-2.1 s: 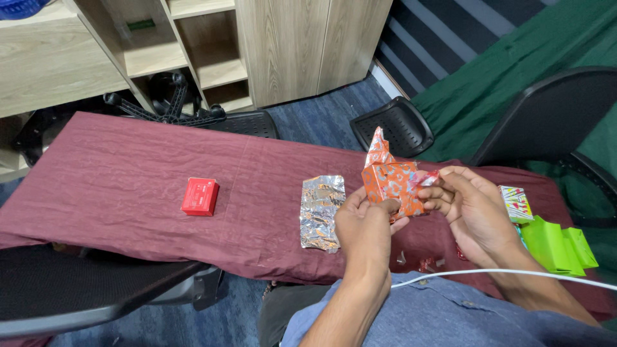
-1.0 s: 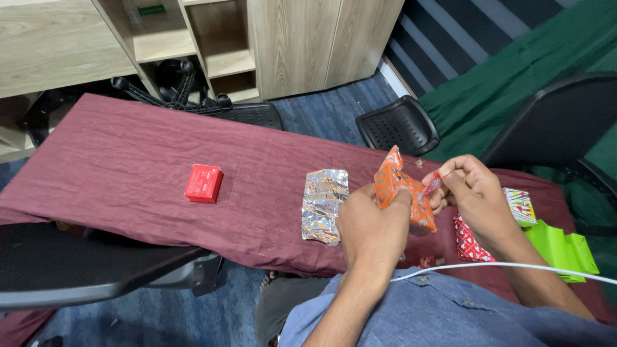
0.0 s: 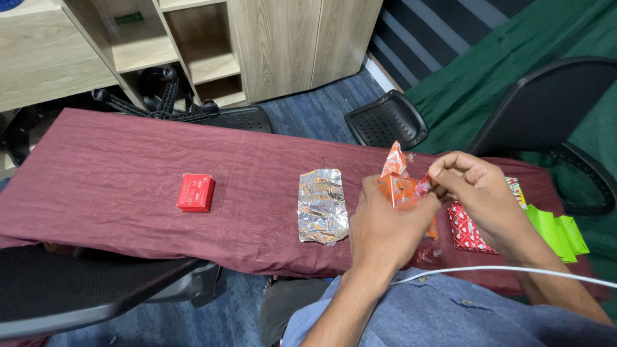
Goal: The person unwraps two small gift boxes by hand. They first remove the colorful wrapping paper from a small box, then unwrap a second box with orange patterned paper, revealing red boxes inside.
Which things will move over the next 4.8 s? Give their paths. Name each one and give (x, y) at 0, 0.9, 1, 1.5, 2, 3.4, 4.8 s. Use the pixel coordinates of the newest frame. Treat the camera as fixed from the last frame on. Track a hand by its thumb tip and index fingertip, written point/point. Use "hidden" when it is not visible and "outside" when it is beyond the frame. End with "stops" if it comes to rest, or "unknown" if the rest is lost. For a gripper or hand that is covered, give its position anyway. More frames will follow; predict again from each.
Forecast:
orange patterned wrapping paper: (401, 191) (391, 194) (392, 195) (361, 212) (344, 229) (352, 239) (397, 218)
red-stained tape strip: (423, 185) (415, 180) (416, 180) (430, 182) (399, 245) (396, 252) hidden
left hand: (429, 202)/(383, 185) (405, 205)/(369, 183) (405, 206)/(370, 187) (370, 214)/(355, 203) (353, 230)/(329, 220) (362, 239)/(336, 228) (382, 210)/(357, 190)
right hand: (438, 171)/(430, 173) (427, 181)/(417, 184) (430, 179)/(419, 184) (439, 184)/(432, 189) (404, 238)/(406, 238) (389, 269)/(391, 258) (417, 219)/(410, 210)

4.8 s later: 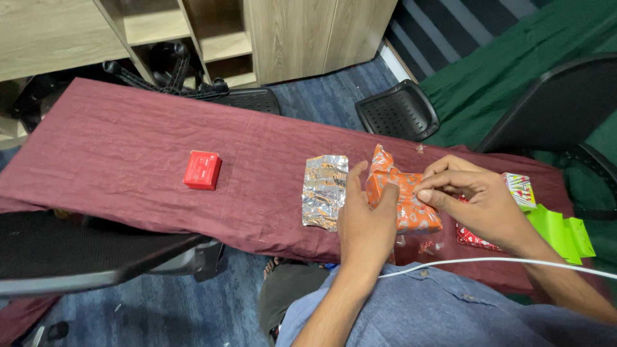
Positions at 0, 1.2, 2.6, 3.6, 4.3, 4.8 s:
orange patterned wrapping paper: (405, 199) (405, 190) (402, 177) (353, 187) (350, 188) (359, 187)
small clear tape piece: hidden hidden hidden (426, 210) (415, 223) (414, 227)
left hand: (391, 189)/(366, 170) (403, 194)/(389, 166) (401, 184)/(396, 164) (352, 188)/(338, 180) (349, 190)/(335, 183) (354, 190)/(347, 180)
right hand: (424, 200)/(418, 191) (439, 194)/(431, 184) (455, 197)/(452, 189) (430, 211)/(431, 216) (419, 226)/(429, 224) (445, 209)/(448, 208)

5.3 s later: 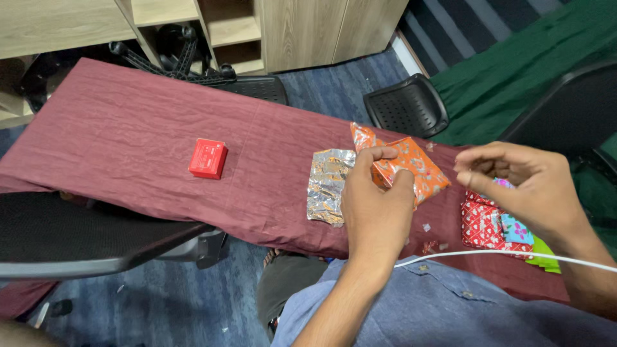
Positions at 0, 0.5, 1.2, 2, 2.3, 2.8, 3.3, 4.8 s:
orange patterned wrapping paper: (409, 166) (421, 170) (437, 178) (442, 192) (432, 205) (385, 205) (382, 202) (399, 193)
small clear tape piece: hidden hidden (469, 182) (472, 172) (463, 172) (446, 204) (433, 218) (438, 216)
left hand: (401, 177)/(394, 161) (438, 170)/(404, 158) (458, 181)/(423, 166) (454, 210)/(429, 167) (438, 227)/(420, 187) (398, 220)/(375, 188) (394, 215)/(371, 186) (428, 206)/(389, 175)
right hand: (465, 177)/(463, 159) (463, 199)/(464, 174) (481, 193)/(474, 185) (490, 159)/(478, 168) (482, 162)/(469, 167) (450, 200)/(445, 207) (432, 220)/(441, 216) (458, 188)/(442, 198)

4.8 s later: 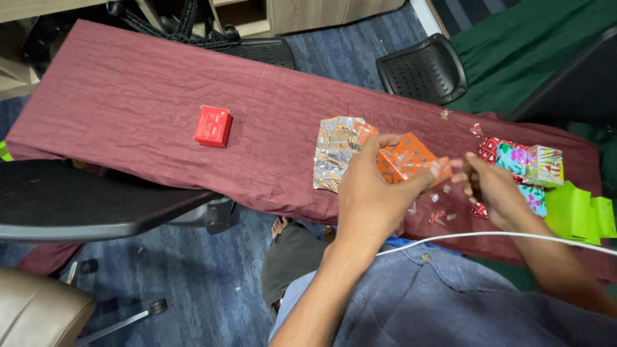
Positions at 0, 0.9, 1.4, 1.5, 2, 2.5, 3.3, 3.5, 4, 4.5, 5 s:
orange patterned wrapping paper: (407, 158) (426, 133) (422, 130) (414, 128) (356, 97) (373, 100) (399, 116) (390, 118) (399, 131) (403, 123) (396, 107)
left hand: (438, 171)/(397, 139) (415, 130)/(396, 105) (414, 127)/(395, 102) (404, 125)/(387, 100) (348, 106)/(329, 80) (352, 97)/(333, 84) (352, 79)/(384, 83) (355, 78)/(381, 80) (387, 92)/(383, 74) (406, 109)/(374, 71) (420, 118)/(372, 65)
right hand: (471, 156)/(453, 167) (499, 175)/(493, 165) (494, 168)/(491, 165) (498, 171)/(499, 165) (510, 162)/(517, 143) (439, 170)/(439, 151) (408, 137)/(420, 85) (418, 130)/(415, 96) (422, 125)/(426, 99) (440, 111)/(443, 90) (450, 109)/(447, 96)

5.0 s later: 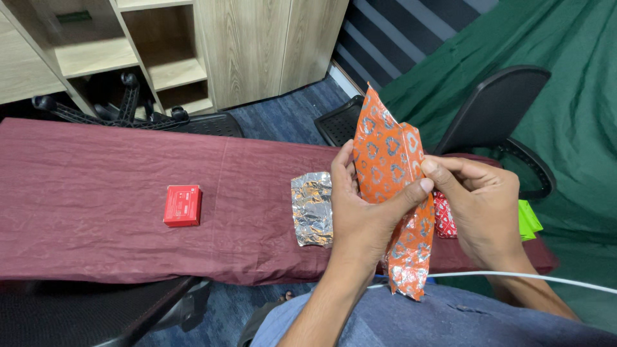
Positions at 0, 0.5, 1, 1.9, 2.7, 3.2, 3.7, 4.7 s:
orange patterned wrapping paper: (391, 173) (385, 178) (382, 175) (402, 190) (390, 186) (397, 191) (391, 205) (334, 221)
clear tape strip: hidden hidden hidden hidden (420, 162) (411, 168) (409, 171) (417, 218)
left hand: (427, 185)/(363, 142) (425, 195)/(359, 148) (418, 193)/(349, 147) (406, 174)/(392, 151) (418, 164)/(384, 155) (402, 171)/(393, 164) (380, 176)/(391, 175) (308, 189)/(323, 194)
right hand: (433, 169)/(425, 158) (425, 179)/(416, 173) (421, 187)/(415, 184) (435, 164)/(419, 174) (442, 160)/(425, 164) (435, 165)/(417, 171) (436, 163)/(422, 172) (426, 208)/(420, 212)

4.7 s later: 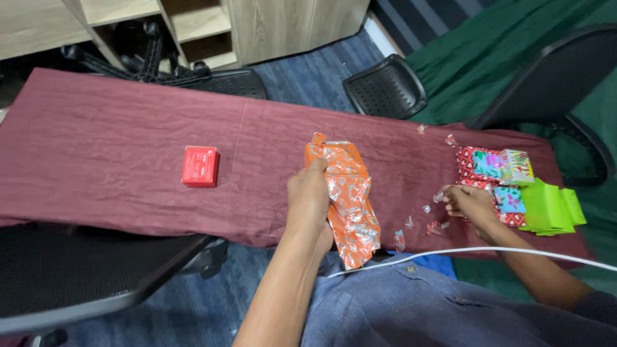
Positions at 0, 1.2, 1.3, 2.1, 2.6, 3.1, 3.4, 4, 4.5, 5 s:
orange patterned wrapping paper: (347, 195) (404, 200) (407, 200) (414, 170) (423, 173) (404, 191) (388, 190) (387, 172) (393, 183) (356, 168)
small red box: hidden hidden hidden hidden (423, 149) (399, 159) (402, 166) (421, 166) (430, 164) (423, 177)
left hand: (323, 159)/(337, 166) (388, 165)/(391, 173) (394, 167)/(390, 177) (430, 150)/(399, 154) (392, 148)/(383, 165) (369, 150)/(372, 162) (374, 149)/(376, 156) (385, 165)/(375, 161) (396, 170)/(387, 172) (331, 154)/(336, 153)
right hand: (449, 187)/(442, 191) (460, 173)/(445, 183) (467, 167)/(456, 173) (459, 168)/(451, 161) (476, 163)/(469, 162) (486, 155)/(488, 145) (429, 163)/(416, 166) (436, 164)/(424, 161) (433, 164)/(436, 164) (431, 181)/(430, 181)

